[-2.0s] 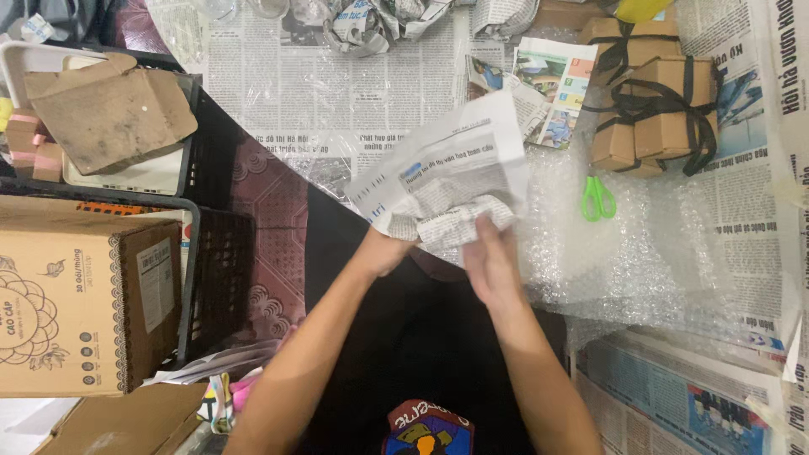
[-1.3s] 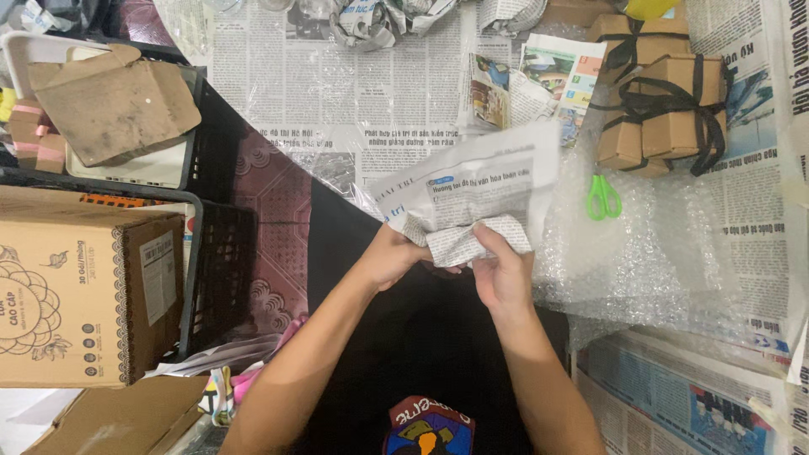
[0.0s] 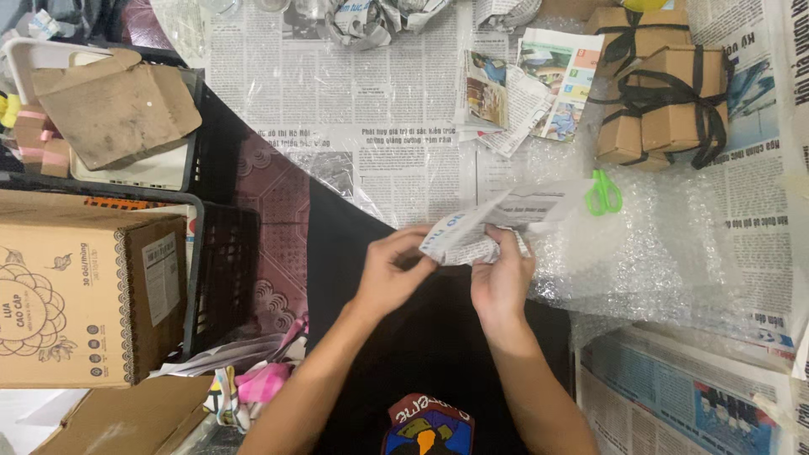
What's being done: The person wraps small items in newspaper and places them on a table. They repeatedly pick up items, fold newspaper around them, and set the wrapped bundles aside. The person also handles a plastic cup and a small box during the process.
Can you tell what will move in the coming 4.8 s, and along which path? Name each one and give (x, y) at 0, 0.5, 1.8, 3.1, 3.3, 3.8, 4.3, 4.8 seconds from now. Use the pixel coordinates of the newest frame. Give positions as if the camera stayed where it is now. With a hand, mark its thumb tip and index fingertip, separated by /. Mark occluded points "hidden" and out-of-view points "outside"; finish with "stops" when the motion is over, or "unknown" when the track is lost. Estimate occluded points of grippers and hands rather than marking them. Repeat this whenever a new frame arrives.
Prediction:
small newspaper-wrapped item: (470, 240) (459, 253) (462, 254) (449, 242) (452, 234) (455, 240) (437, 235) (429, 236)
left hand: (433, 256)/(437, 249) (430, 273)/(450, 223) (441, 268)/(459, 245) (436, 233)/(445, 218) (437, 227)/(443, 212) (452, 252)/(445, 230) (429, 225)/(423, 219) (413, 216)/(414, 208)
right hand: (496, 231)/(504, 213) (476, 238)/(487, 220) (483, 236)/(485, 241) (448, 260)/(453, 239) (452, 252)/(460, 235) (466, 234)/(471, 212) (440, 242)/(445, 219) (442, 239)/(448, 234)

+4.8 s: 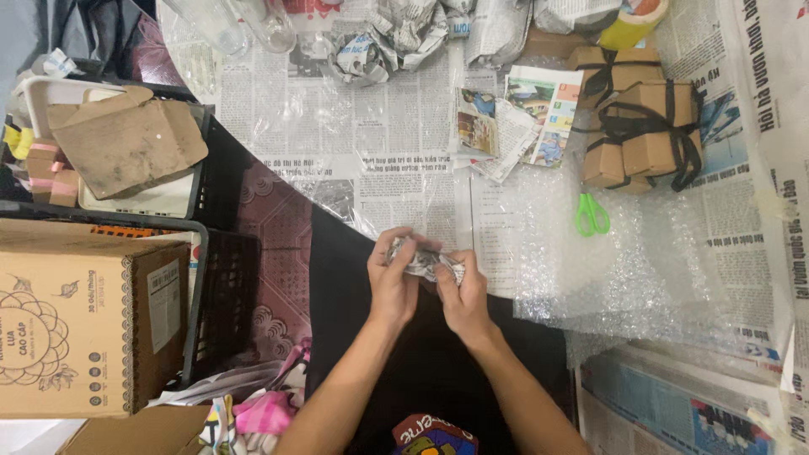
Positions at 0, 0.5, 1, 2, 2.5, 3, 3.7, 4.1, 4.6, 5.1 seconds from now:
small newspaper-wrapped item: (426, 262) (424, 257) (419, 253) (408, 255) (418, 270) (411, 267) (392, 261) (392, 261) (394, 265) (413, 280)
newspaper sheet with blue headline: (536, 115) (536, 115) (536, 115) (536, 115) (536, 115) (536, 115) (536, 115) (534, 112) (591, 114) (448, 215)
left hand: (410, 242)/(411, 235) (415, 224)/(406, 232) (425, 232)/(415, 225) (408, 222)/(414, 230) (429, 233)/(416, 256) (410, 225)/(412, 238) (399, 227)/(396, 239) (402, 229)/(398, 238) (407, 233)/(405, 238) (426, 250)/(432, 249)
right hand: (438, 264)/(443, 260) (438, 264)/(438, 250) (441, 268)/(446, 265) (414, 294)/(426, 266) (430, 305)/(429, 289) (434, 289)/(431, 276) (505, 163)/(529, 140) (521, 148)/(536, 145) (624, 136)/(636, 116) (440, 294)/(450, 281)

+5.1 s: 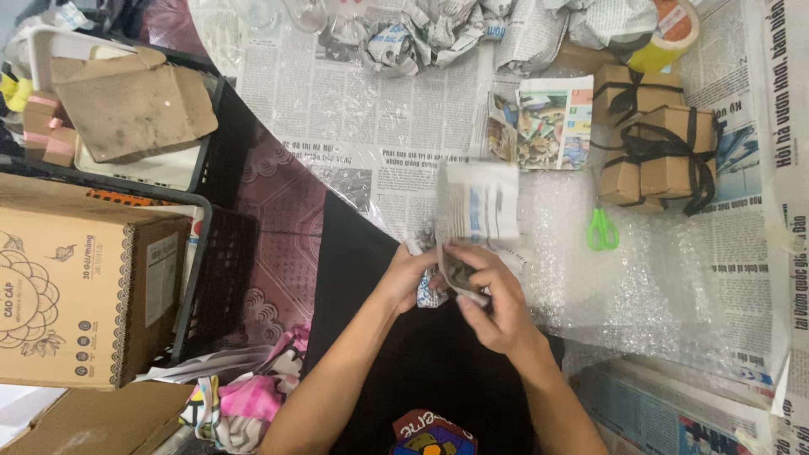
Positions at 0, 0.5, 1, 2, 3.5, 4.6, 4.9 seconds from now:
small newspaper-wrapped item: (430, 276) (400, 288) (346, 280) (395, 213) hidden hidden hidden
newspaper sheet with blue headline: (478, 215) (448, 246) (432, 259) (455, 198) (461, 185) stops
left hand: (448, 247)/(451, 246) (413, 242)/(416, 237) (355, 241)/(349, 263) (431, 216)/(420, 209) (479, 265)/(495, 201) (453, 239)/(458, 223) (456, 220)/(456, 211)
right hand: (461, 292)/(473, 281) (466, 286)/(465, 274) (453, 270)/(462, 249) (487, 256)/(464, 242) (492, 235)/(501, 229) (476, 233)/(481, 216) (472, 219)/(472, 202)

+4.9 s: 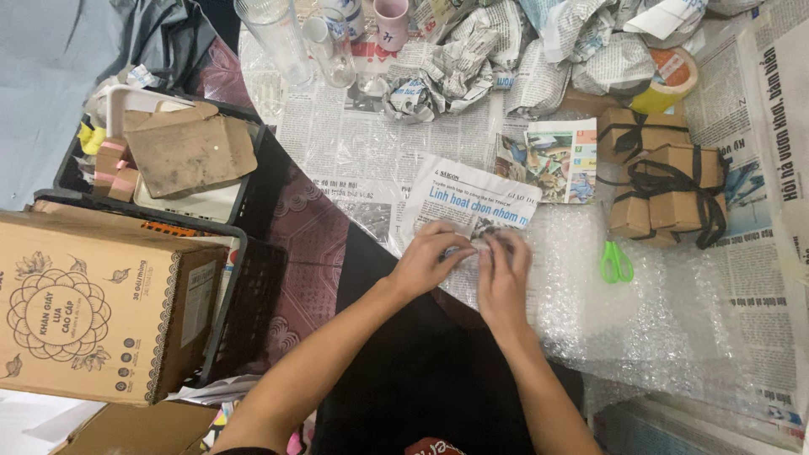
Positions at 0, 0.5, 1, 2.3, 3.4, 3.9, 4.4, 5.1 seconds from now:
newspaper sheet with blue headline: (470, 217) (463, 214) (461, 235) (466, 267) (466, 273) (488, 266) (488, 264) (487, 274)
left hand: (468, 256)/(469, 247) (452, 234)/(446, 222) (449, 271)/(458, 275) (447, 277)/(445, 260) (431, 275)/(445, 266) (450, 277)/(457, 257) (454, 271)/(461, 256) (448, 277)/(458, 264)
right hand: (484, 255)/(484, 239) (469, 233)/(469, 238) (483, 238)/(480, 245) (469, 286)/(475, 266) (463, 283)/(467, 268) (484, 277)/(487, 260) (484, 277)/(491, 259) (477, 282)/(481, 264)

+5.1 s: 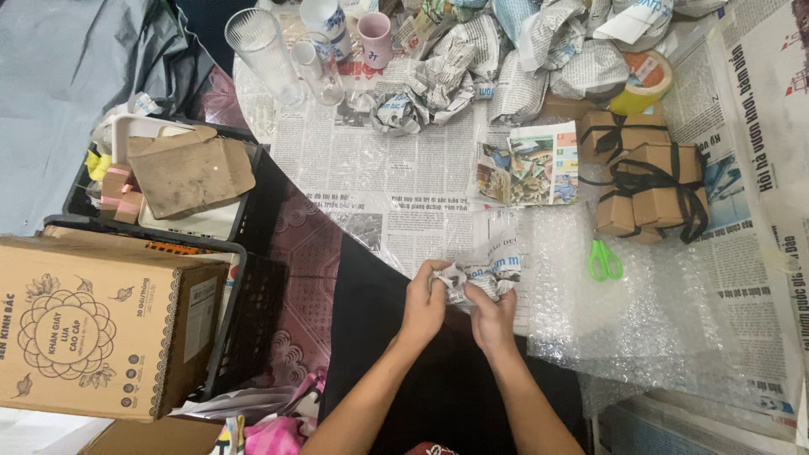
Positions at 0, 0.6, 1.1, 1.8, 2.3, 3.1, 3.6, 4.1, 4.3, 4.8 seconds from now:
newspaper sheet with blue headline: (478, 276) (470, 285) (475, 282) (476, 288) (476, 290) (471, 312) (460, 295) hidden hidden hidden
left hand: (439, 280)/(449, 267) (444, 284)/(448, 276) (463, 287)/(456, 283) (467, 294)/(460, 285) (473, 295)/(460, 295) (486, 341)/(480, 322) (473, 299)/(470, 296) (468, 256)/(466, 256) (466, 246)/(465, 243) (458, 209)/(453, 200)
right hand: (468, 284)/(472, 266) (469, 287)/(478, 275) (485, 283)/(484, 269) (476, 283)/(485, 271) (480, 285)/(487, 280) (463, 282)/(471, 298) (445, 260)/(461, 266) (440, 207)/(438, 192) (443, 200)/(427, 177) (433, 166)/(457, 163)

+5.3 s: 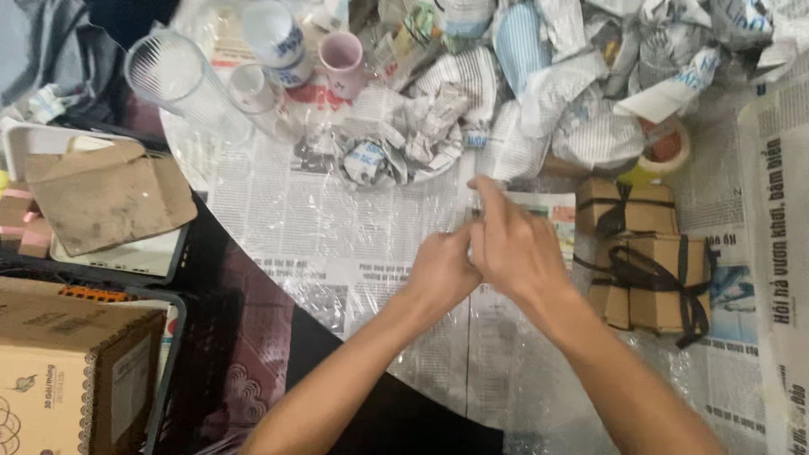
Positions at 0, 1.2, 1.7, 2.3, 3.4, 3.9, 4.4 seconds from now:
newspaper sheet with blue headline: hidden (520, 20) (506, 30) (501, 47) (501, 47) (501, 47) hidden
newspaper sheet with colourful photos: (554, 221) (554, 221) (554, 221) (554, 221) (563, 254) (527, 297) (529, 331)
small clear glass: (269, 106) (269, 106) (269, 106) (269, 106) (300, 211) (423, 311) (431, 320)
left hand: (477, 268)/(484, 225) (417, 181)/(415, 157) (379, 280)/(379, 261) (361, 268)/(350, 247) (313, 255)/(307, 238) (420, 347)/(412, 328) (439, 371)/(418, 329)
right hand: (481, 225)/(481, 185) (508, 32)/outside (496, 27)/outside (485, 108)/(497, 82) (533, 311)/(546, 286) (572, 342)/(579, 331) (563, 378)/(572, 356)

